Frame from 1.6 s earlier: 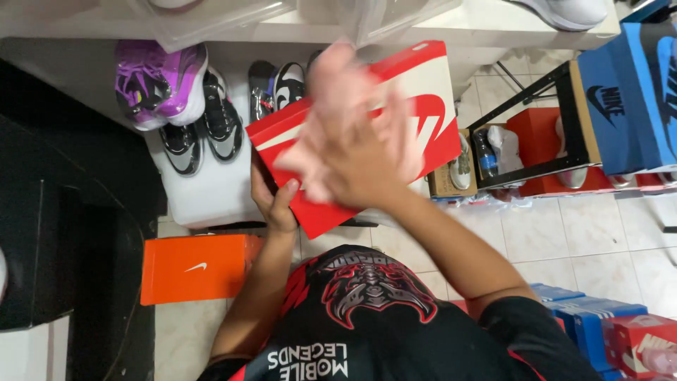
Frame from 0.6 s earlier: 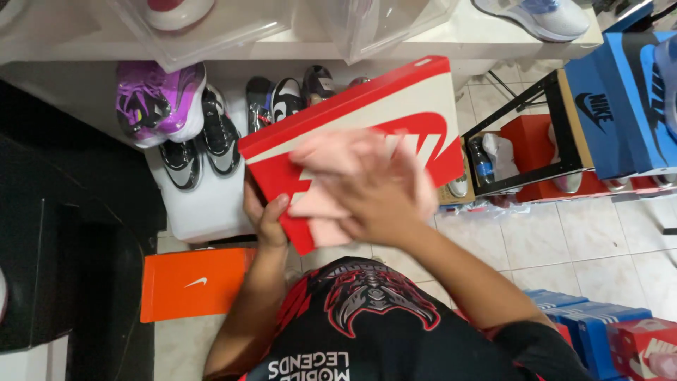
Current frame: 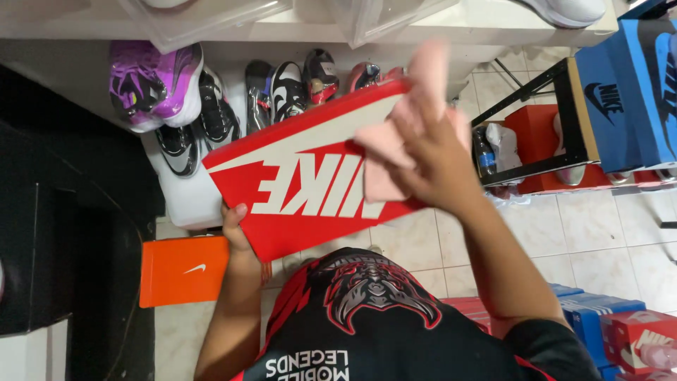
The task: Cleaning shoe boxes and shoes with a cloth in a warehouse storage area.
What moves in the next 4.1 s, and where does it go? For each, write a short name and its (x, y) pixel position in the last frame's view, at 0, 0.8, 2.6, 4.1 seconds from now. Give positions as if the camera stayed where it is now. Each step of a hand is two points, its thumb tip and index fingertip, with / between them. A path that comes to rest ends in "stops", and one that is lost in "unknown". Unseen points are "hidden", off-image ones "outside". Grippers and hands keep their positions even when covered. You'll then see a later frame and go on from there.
red Nike shoe box: (323, 171) (306, 166) (327, 156) (313, 135)
pink cloth: (413, 129) (405, 143) (398, 146) (433, 170)
left hand: (247, 200)/(246, 168) (245, 201)/(259, 181) (291, 181)/(310, 170) (294, 180)/(255, 160)
right hand: (391, 165)/(393, 112) (398, 157)/(391, 118) (378, 186)/(388, 142) (436, 168)/(416, 154)

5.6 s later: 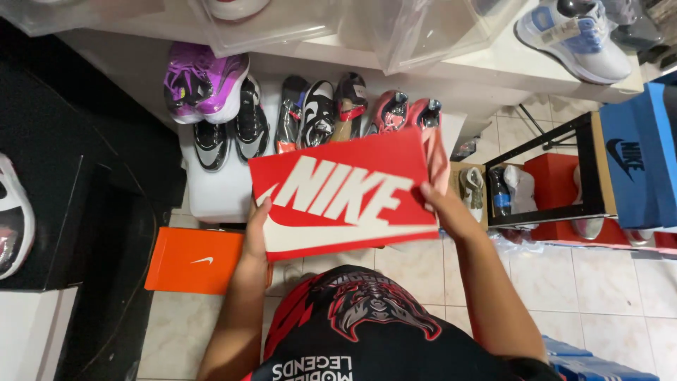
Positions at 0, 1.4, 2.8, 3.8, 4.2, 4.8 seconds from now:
red Nike shoe box: (344, 194) (358, 158) (358, 165) (355, 155) (361, 144) (400, 148)
pink cloth: (436, 164) (456, 149) (452, 130) (442, 136) (414, 174) (406, 181)
left hand: (270, 195)/(270, 180) (292, 194)/(321, 193) (304, 192)/(334, 200) (294, 192)/(326, 202) (299, 183)/(316, 186) (252, 198)/(267, 175)
right hand: (411, 184)/(419, 168) (428, 182)/(441, 152) (405, 171)/(407, 135) (390, 169)/(408, 130) (383, 196)/(383, 185) (447, 160)/(422, 146)

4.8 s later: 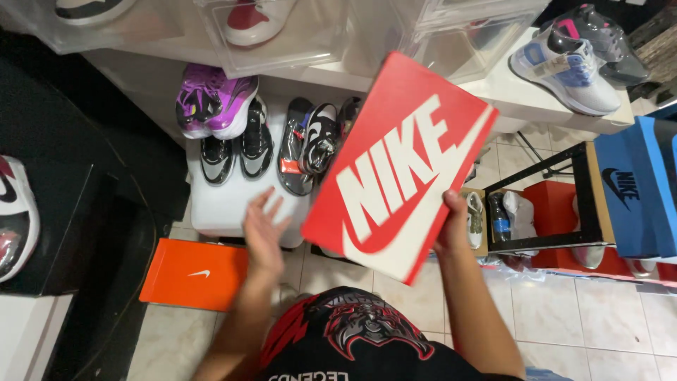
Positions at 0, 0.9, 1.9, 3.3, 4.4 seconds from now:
red Nike shoe box: (400, 167) (289, 181) (182, 265) (190, 271) (195, 270)
pink cloth: (406, 200) (388, 214) (265, 227) (240, 260) (264, 259)
left hand: (255, 209)/(271, 188) (254, 208)/(267, 200) (122, 308)/(157, 287) (163, 300)/(153, 303) (173, 294)/(157, 301)
right hand: (445, 180)/(422, 167) (362, 247)/(361, 227) (263, 226)/(254, 218) (228, 241)/(232, 243) (247, 248)/(261, 240)

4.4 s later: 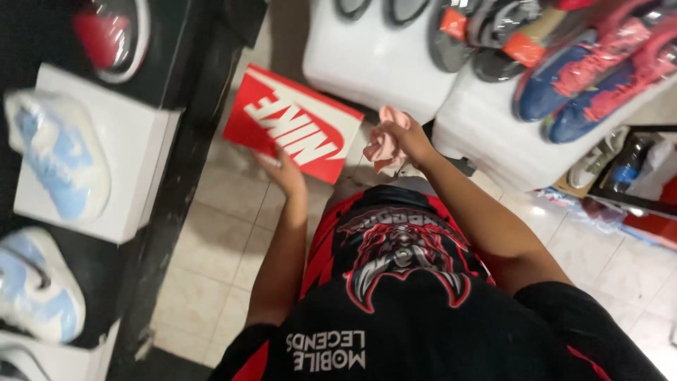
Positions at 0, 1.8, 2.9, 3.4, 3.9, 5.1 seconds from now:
pink cloth: (387, 140) (600, 24) outside outside outside outside
black and white Nike sneaker: (506, 18) (500, 63) (628, 298) outside outside outside
left hand: (280, 146)/(260, 147) (529, 24)/(514, 62) (648, 283)/(660, 267) outside outside outside
right hand: (376, 122)/(385, 115) (567, 54)/(639, 16) outside outside (673, 325)/outside outside

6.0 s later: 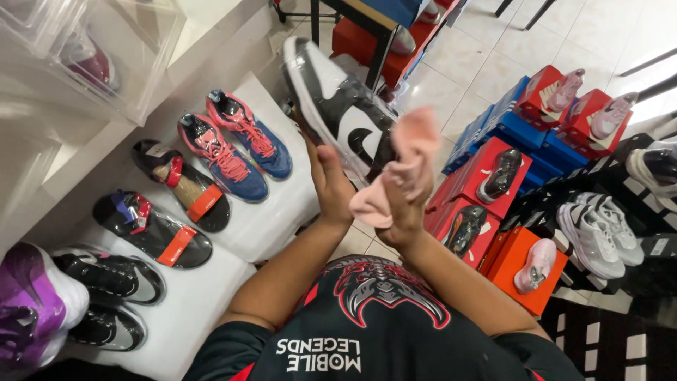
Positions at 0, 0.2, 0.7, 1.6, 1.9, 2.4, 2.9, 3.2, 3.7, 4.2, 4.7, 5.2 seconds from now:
pink cloth: (400, 169) (393, 161) (363, 148) (364, 154) (405, 121) (403, 192) (380, 141) (400, 167) (398, 142) (412, 205) (391, 133) (393, 168)
black and white Nike sneaker: (341, 111) (342, 118) (341, 111) (362, 167) (368, 184) (357, 154) (362, 147) (347, 148) (354, 150) (360, 154) (362, 181) (363, 133)
left hand: (323, 146)/(301, 117) (336, 157)/(312, 128) (339, 158)/(332, 123) (347, 162)/(362, 141) (345, 175)/(355, 142) (323, 169)/(328, 136) (352, 178)/(347, 139) (312, 166)/(322, 136) (326, 164)/(333, 143) (321, 166)/(343, 147) (376, 190)/(371, 159) (347, 172)/(334, 130)
right hand: (370, 218)/(382, 178) (364, 193)/(379, 161) (360, 194)/(349, 154) (361, 192)/(353, 151) (370, 176)/(394, 125) (394, 161)/(381, 138) (360, 198)/(372, 156) (386, 170)/(376, 138) (385, 191)/(391, 133) (421, 185)/(397, 166) (375, 181)/(387, 118) (365, 187)/(376, 132)

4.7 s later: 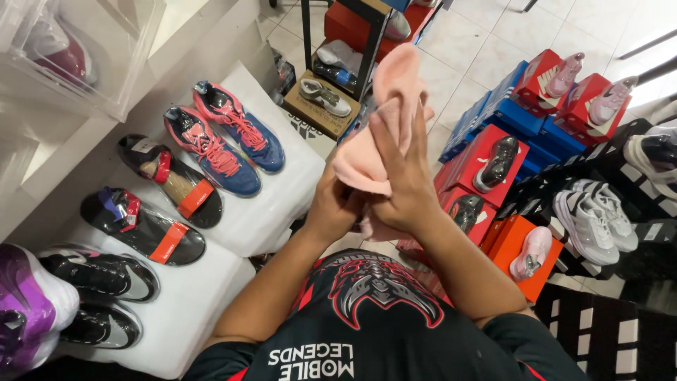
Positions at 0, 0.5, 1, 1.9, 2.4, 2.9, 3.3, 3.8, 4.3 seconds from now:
pink cloth: (383, 127) (385, 163) (380, 223) (352, 134) (348, 183) (387, 220) (415, 215) (431, 190) (423, 146)
black and white Nike sneaker: (354, 175) (354, 126) (333, 137) (341, 129) (329, 111) (362, 123) (382, 148) (393, 157) (373, 158)
left hand: (369, 184)/(363, 151) (338, 167)/(324, 122) (291, 161)/(292, 129) (353, 168)/(322, 119) (290, 131)/(294, 107) (308, 137)/(326, 110) (358, 148)/(341, 111) (365, 205)/(349, 144) (331, 202)/(327, 145)
right hand: (366, 177)/(378, 111) (355, 183)/(368, 124) (394, 175)/(363, 153) (338, 198)/(341, 137) (336, 231)/(334, 191) (403, 181)/(408, 169) (413, 161)/(391, 153) (415, 164)/(400, 140) (408, 161)/(411, 156)

